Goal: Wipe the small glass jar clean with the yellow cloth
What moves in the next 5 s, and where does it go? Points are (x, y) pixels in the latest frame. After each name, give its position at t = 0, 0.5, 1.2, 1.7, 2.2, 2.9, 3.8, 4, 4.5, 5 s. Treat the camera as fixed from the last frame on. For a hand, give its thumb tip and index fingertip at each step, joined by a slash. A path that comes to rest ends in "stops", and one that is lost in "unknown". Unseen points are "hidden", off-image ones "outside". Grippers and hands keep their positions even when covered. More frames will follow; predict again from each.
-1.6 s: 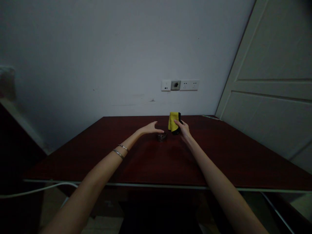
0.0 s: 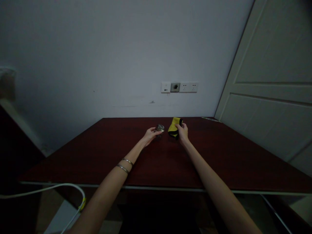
yellow cloth with black trim: (175, 127) (165, 127) (162, 128) (162, 127) (163, 127) (163, 128) (164, 129) stops
left hand: (162, 132)/(160, 129) (161, 136)/(157, 130) (163, 137)/(158, 128) (164, 137)/(156, 127) (165, 139)/(158, 127) (165, 138)/(158, 127) (161, 135)/(156, 126) (161, 136)/(157, 126) (161, 136)/(157, 125) (163, 139)/(159, 126)
right hand: (176, 124)/(178, 123) (164, 129)/(164, 122) (160, 132)/(159, 125) (160, 128)/(158, 124) (161, 125)/(159, 123) (162, 126)/(160, 123) (163, 128)/(161, 122) stops

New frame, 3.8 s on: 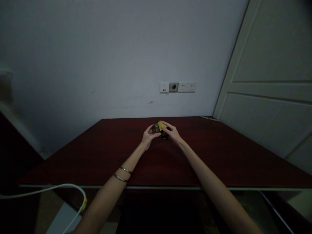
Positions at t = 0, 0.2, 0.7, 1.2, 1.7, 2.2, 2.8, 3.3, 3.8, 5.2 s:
small glass jar: (156, 129) (157, 130) (157, 130) (159, 131) (160, 134) (160, 132) (158, 132) (158, 133) (162, 133) (160, 134)
left hand: (160, 134)/(155, 125) (160, 135)/(156, 125) (160, 136)/(156, 125) (162, 138)/(158, 126) (164, 141)/(160, 128) (164, 140)/(159, 127) (164, 139)/(159, 127) (164, 139)/(160, 128) (164, 137)/(161, 129) (160, 133)/(164, 136)
right hand: (162, 127)/(161, 121) (164, 126)/(162, 121) (163, 126)/(161, 122) (164, 126)/(161, 123) (165, 125)/(162, 125) (166, 124)/(162, 125) (164, 127)/(161, 124) (162, 129)/(161, 125) (166, 125)/(163, 125) (161, 135)/(162, 125)

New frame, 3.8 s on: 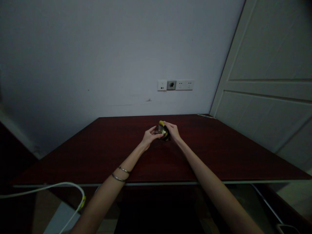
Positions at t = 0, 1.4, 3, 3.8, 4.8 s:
left hand: (162, 135)/(159, 127) (158, 131)/(162, 133) (162, 140)/(156, 125) (162, 142)/(157, 126) (160, 134)/(158, 127)
right hand: (164, 122)/(161, 122) (159, 132)/(160, 122) (161, 126)/(158, 122) (162, 125)/(160, 123) (159, 128)/(157, 122)

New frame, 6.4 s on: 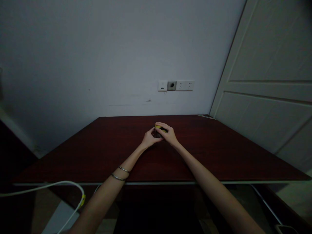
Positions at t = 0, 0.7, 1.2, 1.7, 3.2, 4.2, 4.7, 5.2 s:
left hand: (162, 139)/(159, 129) (164, 140)/(161, 129) (163, 137)/(160, 128) (159, 130)/(159, 133) (162, 137)/(156, 125) stops
right hand: (158, 129)/(156, 125) (159, 128)/(157, 125) (165, 122)/(161, 120) (157, 137)/(160, 120) (161, 128)/(158, 122) (162, 125)/(159, 121) (164, 124)/(160, 120) (160, 129)/(157, 124)

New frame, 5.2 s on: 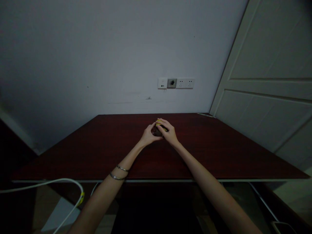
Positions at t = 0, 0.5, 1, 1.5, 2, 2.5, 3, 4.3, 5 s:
yellow cloth with black trim: (160, 125) (158, 126) (159, 125) (164, 129) (164, 130) (165, 130) (165, 129) (165, 127) (162, 128)
left hand: (162, 138)/(157, 123) (160, 136)/(157, 124) (159, 137)/(157, 125) (163, 137)/(157, 124) (163, 135)/(160, 124) (164, 136)/(160, 125) (163, 137)/(158, 125) (157, 129)/(154, 122) (160, 134)/(155, 122)
right hand: (159, 127)/(156, 122) (155, 132)/(153, 127) (157, 129)/(155, 123) (163, 122)/(161, 119) (164, 122)/(161, 118) (164, 122)/(161, 119) (163, 123)/(161, 119) (159, 126)/(162, 117) (157, 128)/(160, 118)

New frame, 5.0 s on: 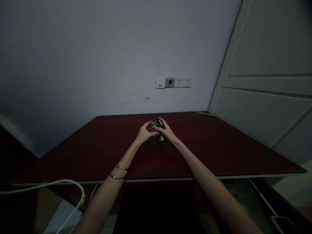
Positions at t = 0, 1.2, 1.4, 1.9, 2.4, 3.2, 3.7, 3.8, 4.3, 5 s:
right hand: (156, 127)/(158, 117) (155, 129)/(152, 123) (159, 123)/(156, 121) (154, 131)/(150, 126) (155, 130)/(151, 126) (159, 126)/(155, 121) (158, 126)/(155, 121) (160, 124)/(157, 120) (161, 122)/(159, 118) (156, 129)/(160, 116)

